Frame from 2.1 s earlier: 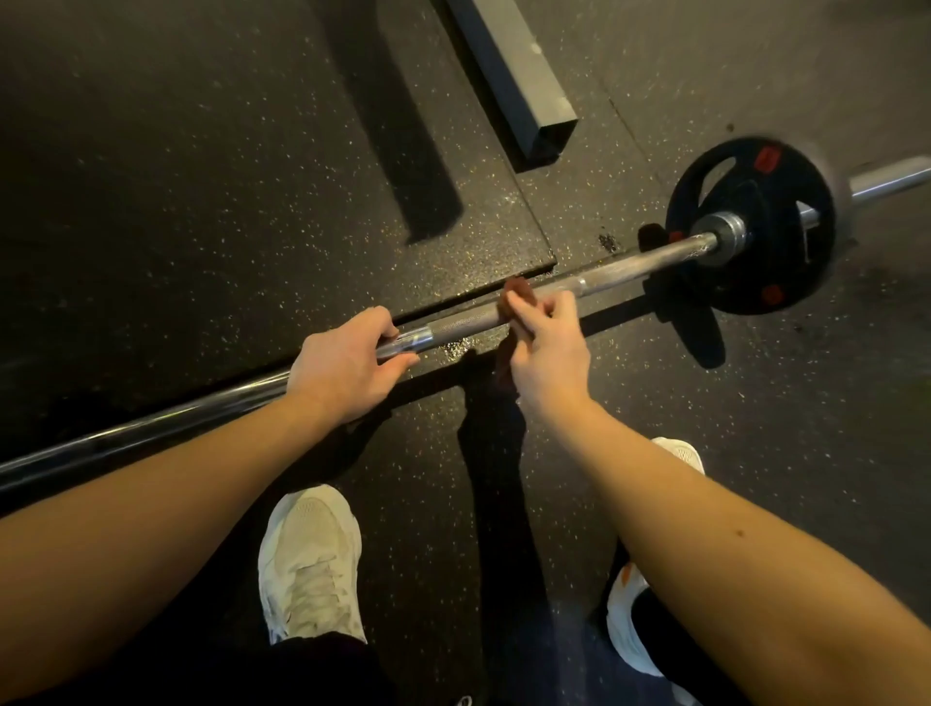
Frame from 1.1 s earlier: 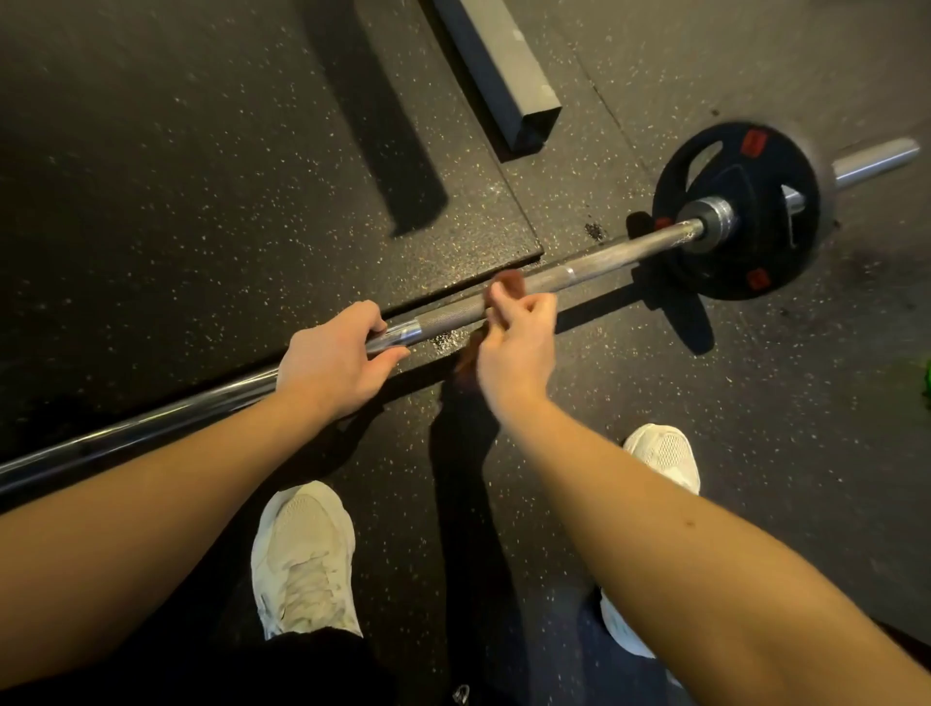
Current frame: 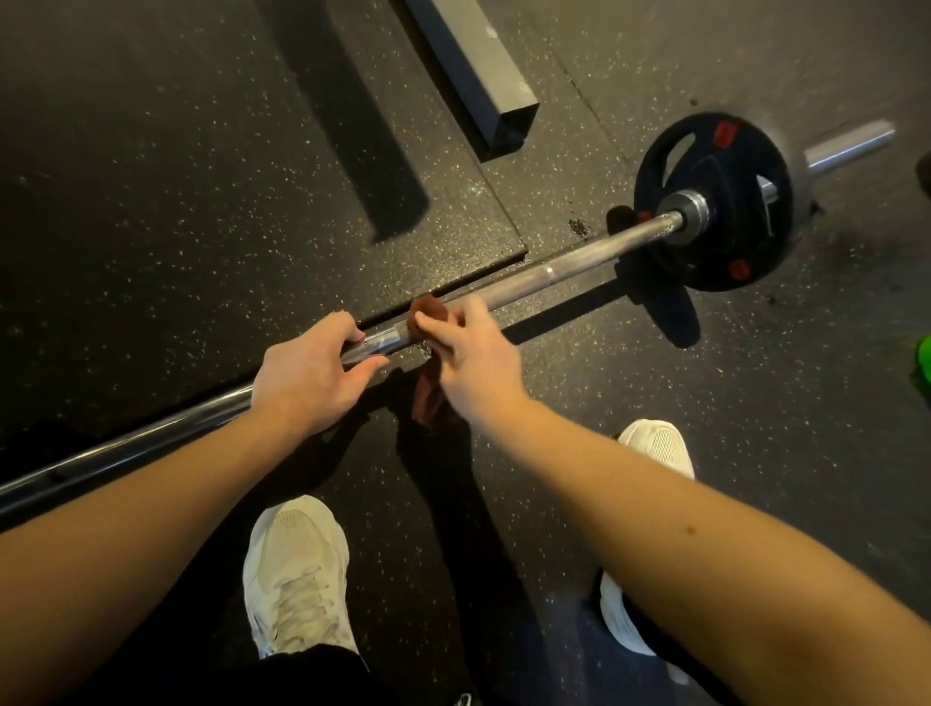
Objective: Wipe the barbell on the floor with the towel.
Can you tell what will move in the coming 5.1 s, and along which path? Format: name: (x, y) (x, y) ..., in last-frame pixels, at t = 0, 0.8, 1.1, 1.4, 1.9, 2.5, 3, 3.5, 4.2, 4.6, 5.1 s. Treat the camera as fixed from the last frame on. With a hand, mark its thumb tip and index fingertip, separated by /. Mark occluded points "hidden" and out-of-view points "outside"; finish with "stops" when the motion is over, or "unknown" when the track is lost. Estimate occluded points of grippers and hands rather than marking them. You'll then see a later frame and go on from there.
brown towel: (428, 364) (492, 307) (511, 279) (430, 364) (447, 322) (459, 335) (515, 286) (534, 302) (492, 331) (519, 338) (541, 285)
right hand: (437, 351)/(417, 312) (497, 310)/(485, 281) (486, 305)/(486, 286) (439, 350)/(430, 325) (449, 337)/(444, 296) (447, 340)/(441, 291) (507, 295)/(524, 267) (541, 296)/(536, 261) (492, 315)/(504, 294) (499, 325)/(509, 276) (536, 291)/(562, 246)

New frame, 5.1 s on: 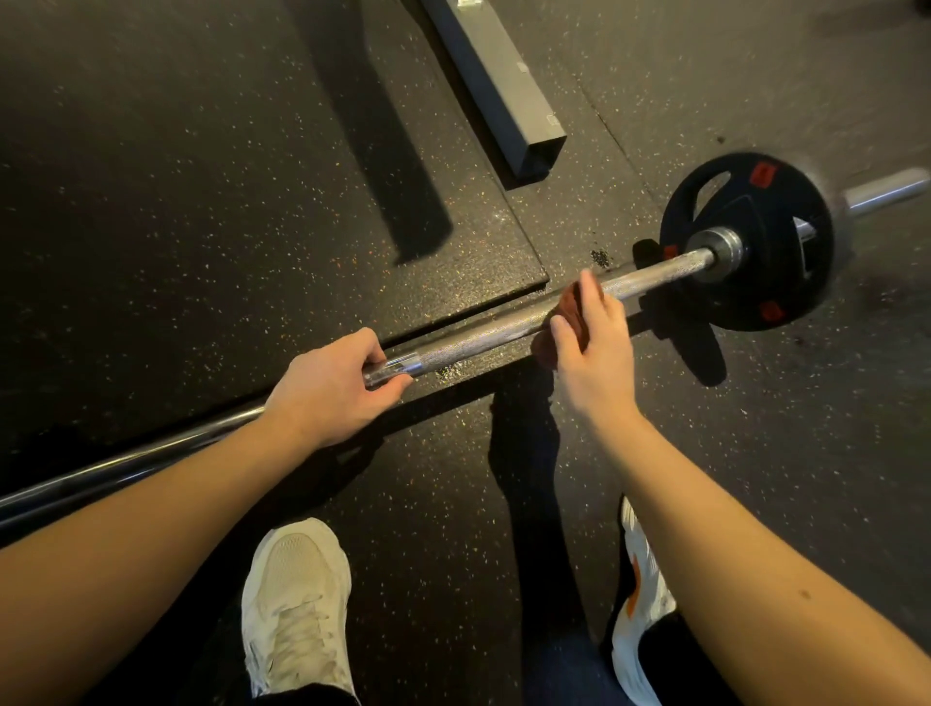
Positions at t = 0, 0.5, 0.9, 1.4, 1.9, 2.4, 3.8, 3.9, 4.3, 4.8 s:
brown towel: (564, 317) (437, 349) (509, 324) (579, 318) (549, 358) (567, 364) (479, 372) (483, 386) (449, 390) (475, 375)
right hand: (559, 323)/(587, 278) (453, 370)/(436, 332) (513, 349)/(507, 307) (565, 347)/(562, 289) (541, 326)/(552, 309) (564, 338)/(563, 268) (492, 349)/(493, 311) (509, 349)/(501, 310) (477, 361)/(465, 333) (518, 338)/(508, 319)

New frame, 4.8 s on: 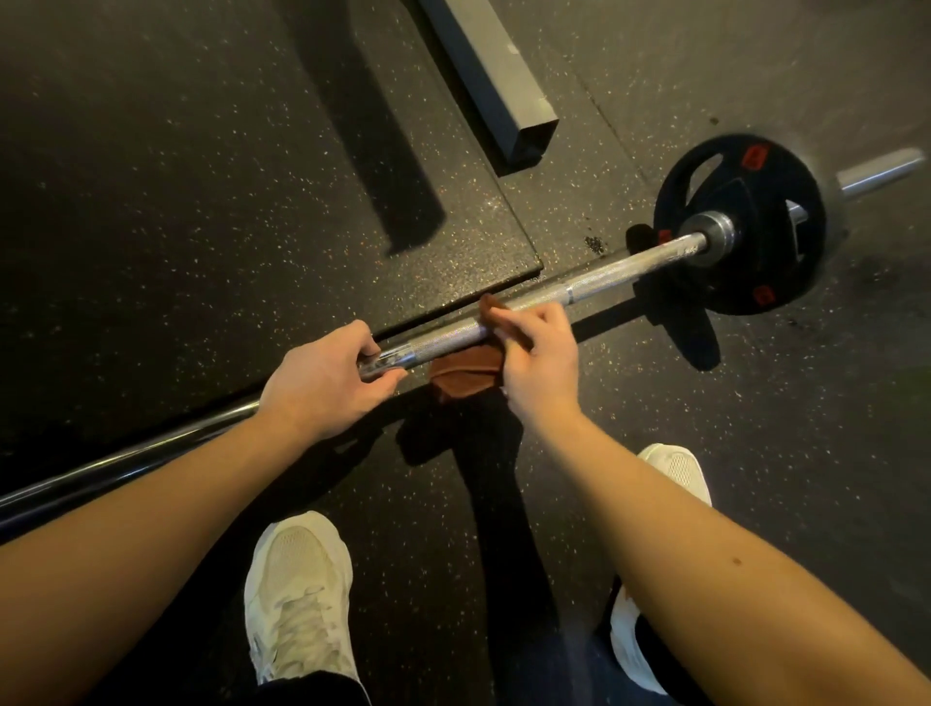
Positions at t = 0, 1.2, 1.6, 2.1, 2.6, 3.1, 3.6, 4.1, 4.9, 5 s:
brown towel: (471, 365) (481, 369) (426, 372) (413, 379) (430, 376) (488, 310) (532, 293) (543, 297) (562, 339) (549, 337)
right hand: (513, 328)/(503, 309) (521, 331)/(513, 318) (454, 351)/(445, 340) (424, 364)/(414, 350) (440, 359)/(435, 340) (478, 330)/(481, 312) (511, 317)/(512, 299) (544, 321)/(540, 291) (521, 317)/(527, 302) (521, 315)/(520, 292)

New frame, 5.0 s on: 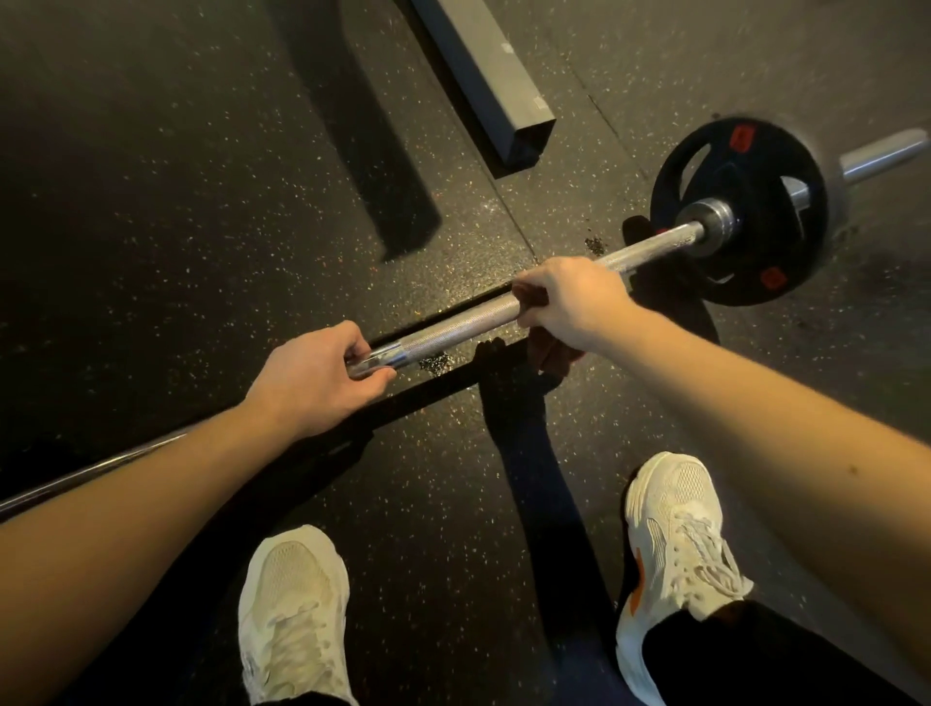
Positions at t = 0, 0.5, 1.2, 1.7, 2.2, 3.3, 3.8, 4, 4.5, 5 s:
brown towel: (547, 342) (466, 378) (534, 300) (528, 330) (592, 322) (495, 310) (318, 427) (282, 421) (13, 521) (63, 541)
left hand: (391, 372)/(371, 361) (395, 379)/(373, 366) (397, 377)/(369, 370) (394, 375)/(374, 365) (412, 374)/(397, 344) (396, 376)/(381, 359) (294, 373)/(298, 349) (234, 373)/(240, 362) outside (0, 541)/(11, 455)
right hand: (518, 320)/(517, 296) (501, 342)/(483, 315) (537, 330)/(531, 295) (529, 331)/(518, 300) (641, 279)/(650, 259) (483, 329)/(491, 322) (313, 367)/(312, 363) (266, 390)/(276, 361) (35, 581)/(77, 430) (57, 568)/(135, 505)

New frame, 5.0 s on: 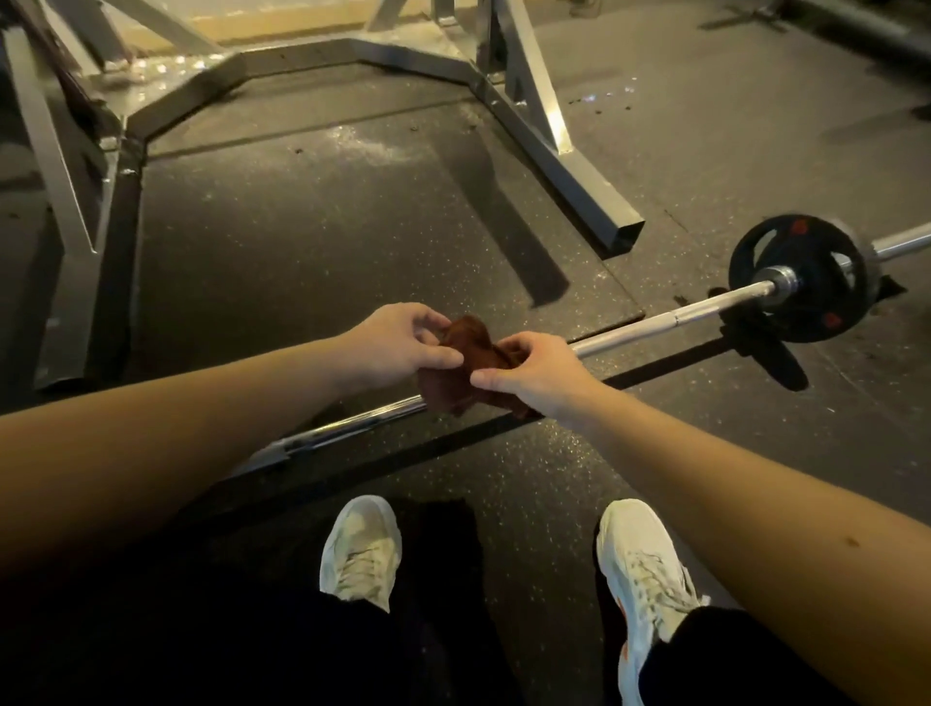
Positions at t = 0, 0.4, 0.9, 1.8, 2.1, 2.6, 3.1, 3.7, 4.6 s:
brown towel: (468, 370) (526, 407) (479, 399) (549, 355) (531, 394) (469, 409) (395, 419) (397, 422) (342, 450)
left hand: (460, 356)/(453, 330) (489, 385)/(483, 373) (446, 399)/(440, 388) (445, 401)/(438, 388) (441, 401)/(436, 384) (405, 419)/(399, 401) (393, 424)/(391, 405) (346, 442)/(340, 420) (315, 452)/(312, 425)
right hand: (471, 376)/(487, 365) (542, 393)/(550, 385) (487, 403)/(476, 374) (529, 380)/(533, 348) (533, 362)/(537, 339) (489, 400)/(477, 375) (406, 420)/(401, 395) (403, 413)/(406, 387) (355, 432)/(353, 409)

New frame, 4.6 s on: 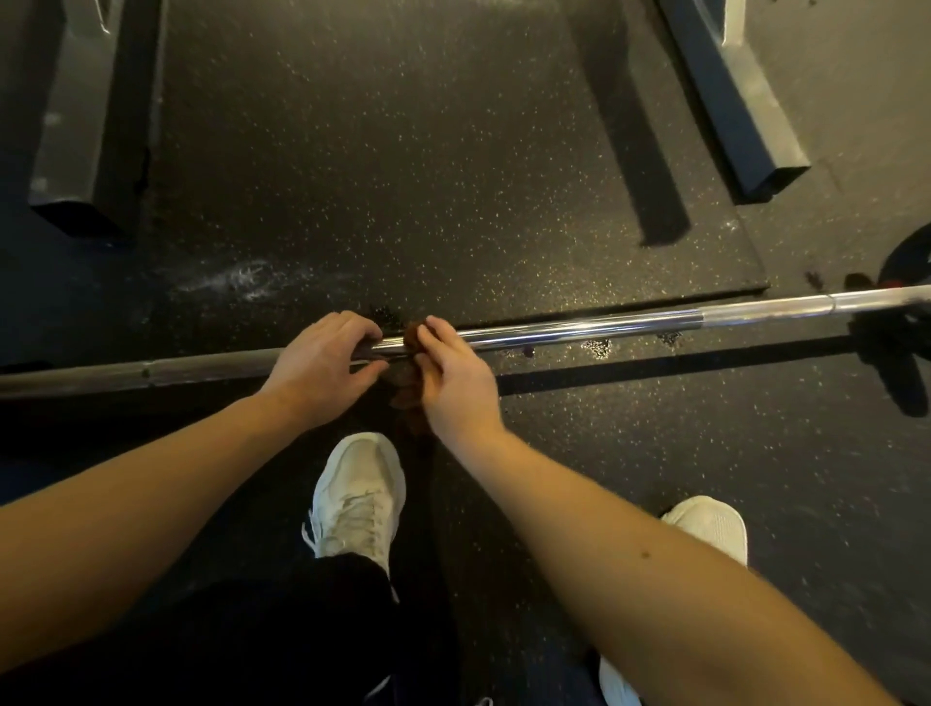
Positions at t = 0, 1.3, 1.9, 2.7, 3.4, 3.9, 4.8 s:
brown towel: (412, 374) (349, 380) (559, 328) (619, 317) (409, 353) (423, 379) (453, 358)
left hand: (377, 367)/(378, 334) (322, 372)/(315, 348) (375, 370)/(373, 349) (374, 365)/(371, 347) (328, 376)/(317, 345) (329, 369)/(316, 359) (325, 367)/(323, 344)
right hand: (432, 357)/(430, 327) (356, 357)/(356, 328) (561, 329)/(568, 308) (629, 317)/(630, 302) (410, 374)/(412, 323) (413, 351)/(409, 341) (480, 358)/(472, 323)

